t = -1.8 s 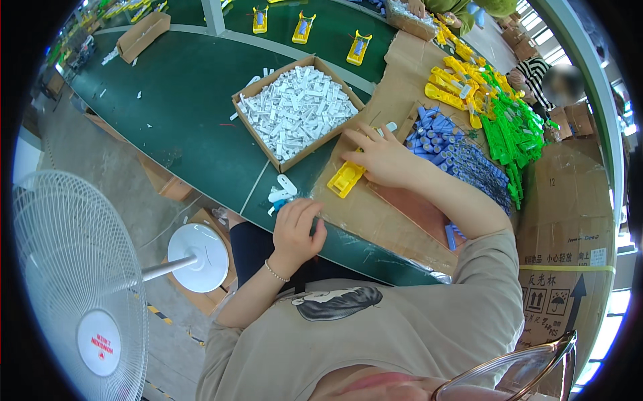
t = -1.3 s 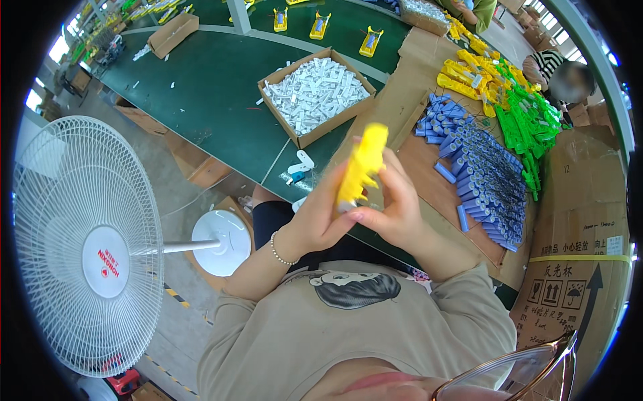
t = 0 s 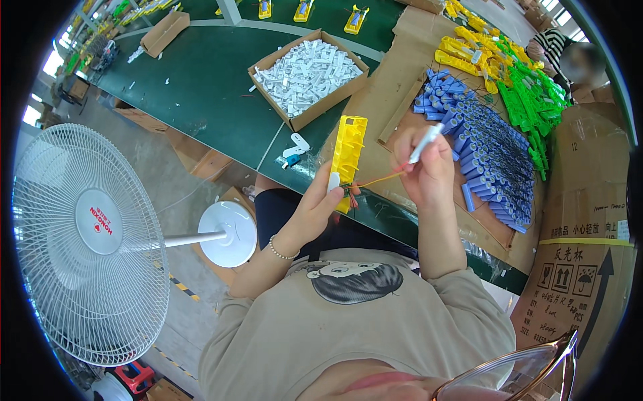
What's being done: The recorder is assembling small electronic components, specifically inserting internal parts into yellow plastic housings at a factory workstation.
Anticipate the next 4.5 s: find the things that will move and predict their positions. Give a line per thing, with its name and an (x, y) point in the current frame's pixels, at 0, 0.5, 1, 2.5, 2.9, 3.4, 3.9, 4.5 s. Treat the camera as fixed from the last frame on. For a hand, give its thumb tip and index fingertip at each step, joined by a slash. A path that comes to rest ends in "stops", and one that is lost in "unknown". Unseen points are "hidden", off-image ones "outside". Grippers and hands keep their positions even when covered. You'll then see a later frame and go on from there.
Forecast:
yellow plastic housing: (348, 160) (368, 172) (364, 174) (339, 164) (343, 169) (350, 168) (341, 172) (277, 174)
blue cylindrical battery: (446, 149) (446, 149) (446, 149) (446, 149) (441, 151) (359, 169) (344, 172) (267, 168)
left hand: (341, 189)/(347, 162) (364, 208)/(358, 171) (367, 207)/(356, 167) (340, 182)/(340, 157) (345, 186)/(348, 158) (351, 191)/(350, 163) (348, 192)/(343, 163) (290, 182)/(289, 163)
right hand: (429, 154)/(415, 143) (410, 120)/(406, 142) (364, 158)/(371, 133) (353, 196)/(360, 191) (445, 157)/(445, 152) (357, 169)/(368, 156) (354, 156)/(364, 134) (297, 72)/(298, 68)

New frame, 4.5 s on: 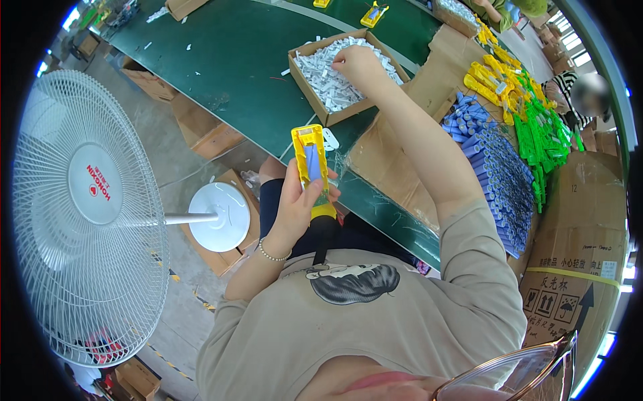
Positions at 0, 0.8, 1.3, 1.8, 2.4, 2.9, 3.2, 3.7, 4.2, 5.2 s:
yellow plastic housing: (312, 168) (332, 161) (350, 174) (365, 179) (365, 188) (374, 141) (378, 111) (383, 122) (397, 140) (406, 33)
blue cylindrical battery: (312, 162) (334, 159) (354, 169) (372, 177) (374, 175) (384, 124) (383, 97) (388, 115) (401, 134) (408, 31)
small white plastic strip: hidden (362, 173) (398, 154) (375, 149) (377, 152) (425, 117) (418, 120) (407, 124) (409, 114) hidden
left hand: (319, 178)/(319, 158) (354, 175)/(343, 153) (368, 191)/(360, 164) (371, 195)/(368, 171) (372, 194)/(375, 183) (384, 148)/(382, 134) (395, 123)/(383, 105) (392, 140)/(385, 120) (395, 155)/(394, 143) (354, 185)/(365, 168)
right hand: (335, 66)/(336, 62) (374, 168)/(370, 173) (408, 162)/(405, 172) (385, 157)/(387, 160) (383, 158)/(383, 157) (422, 130)/(421, 124) (406, 134)/(407, 121) (411, 134)/(410, 143) (418, 117)/(417, 127) (407, 44)/(406, 48)

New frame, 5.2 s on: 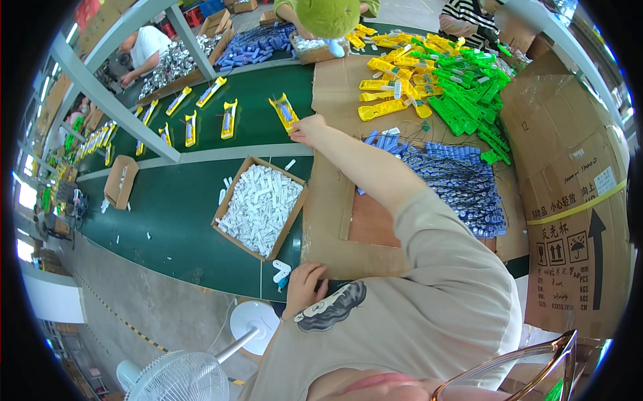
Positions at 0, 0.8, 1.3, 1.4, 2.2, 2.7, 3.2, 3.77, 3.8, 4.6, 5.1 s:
yellow plastic housing: (284, 113) (268, 125) stops
blue cylindrical battery: (284, 111) (268, 126) stops
yellow plastic housing: (382, 109) (382, 114) (369, 232) (367, 229) hidden hidden hidden hidden hidden hidden hidden
bunch of yellow housings: (394, 85) (394, 85) (394, 85) (394, 85) (394, 85) (355, 124) (340, 134) stops
yellow plastic housing: hidden hidden hidden hidden hidden hidden (311, 138) (311, 128) (311, 127) (277, 221) (247, 220)
left hand: (323, 282)/(321, 268) (318, 279)/(320, 270) (336, 237)/(337, 218) (336, 233)/(337, 217) (335, 282)/(345, 267) (340, 282)/(346, 262) (342, 278)/(349, 262) (349, 273)/(348, 253) (349, 273)/(349, 253) (270, 248)/(279, 217) (262, 241)/(244, 220)
right hand: (291, 124)/(294, 126) (400, 123)/(398, 113) (374, 227)/(359, 212) (378, 234)/(361, 213) (411, 62)/(422, 62) (386, 103)/(399, 103) (434, 70)/(441, 62) (323, 142)/(325, 125) (327, 142)/(330, 125) (312, 277)/(299, 232) (320, 273)/(310, 239)

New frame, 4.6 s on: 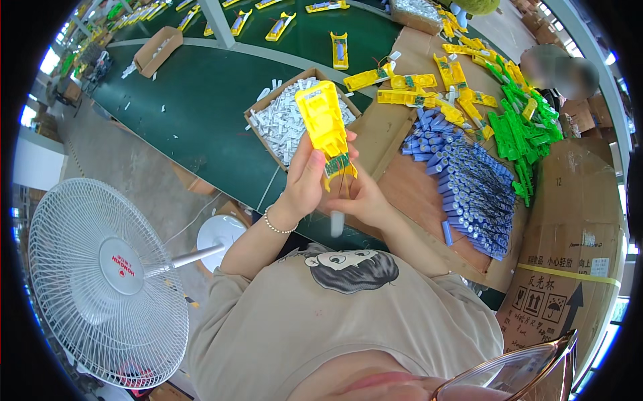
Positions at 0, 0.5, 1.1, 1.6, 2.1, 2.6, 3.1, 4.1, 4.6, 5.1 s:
yellow plastic housing: (325, 132) (290, 120) (304, 124) (346, 167) (362, 179) (344, 214) (347, 162) (341, 175) (335, 175) (345, 171)
blue cylindrical battery: hidden hidden hidden hidden hidden hidden hidden (399, 156) (403, 152) (353, 178)
left hand: (317, 149)/(337, 126) (304, 143)/(293, 115) (313, 143)/(313, 124) (342, 176)/(354, 164) (362, 199)/(364, 173) (359, 195)/(360, 154) (348, 187)/(346, 160) (347, 191)/(351, 170) (342, 190)/(343, 166) (345, 198)/(344, 168)
right hand: (330, 205)/(338, 155) (342, 204)/(342, 168) (367, 187)/(368, 150) (390, 183)/(375, 188) (368, 176)/(371, 158) (365, 193)/(354, 174) (359, 177)/(363, 171) (403, 160)/(404, 156) (399, 162)/(404, 155) (351, 176)/(357, 164)

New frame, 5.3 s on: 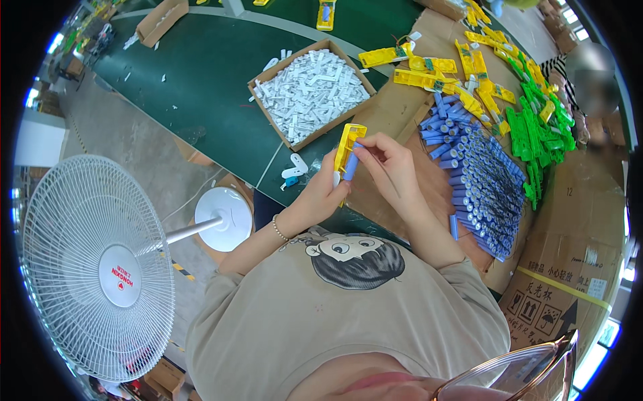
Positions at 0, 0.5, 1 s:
yellow plastic housing: (347, 155) (294, 171) (259, 167)
blue cylindrical battery: (352, 162) (292, 164) (257, 163)
left hand: (344, 183)/(346, 151) (299, 177)/(302, 164) (272, 172)/(268, 160)
right hand: (356, 154)/(360, 142) (301, 122)/(297, 113) (290, 102)/(285, 96)

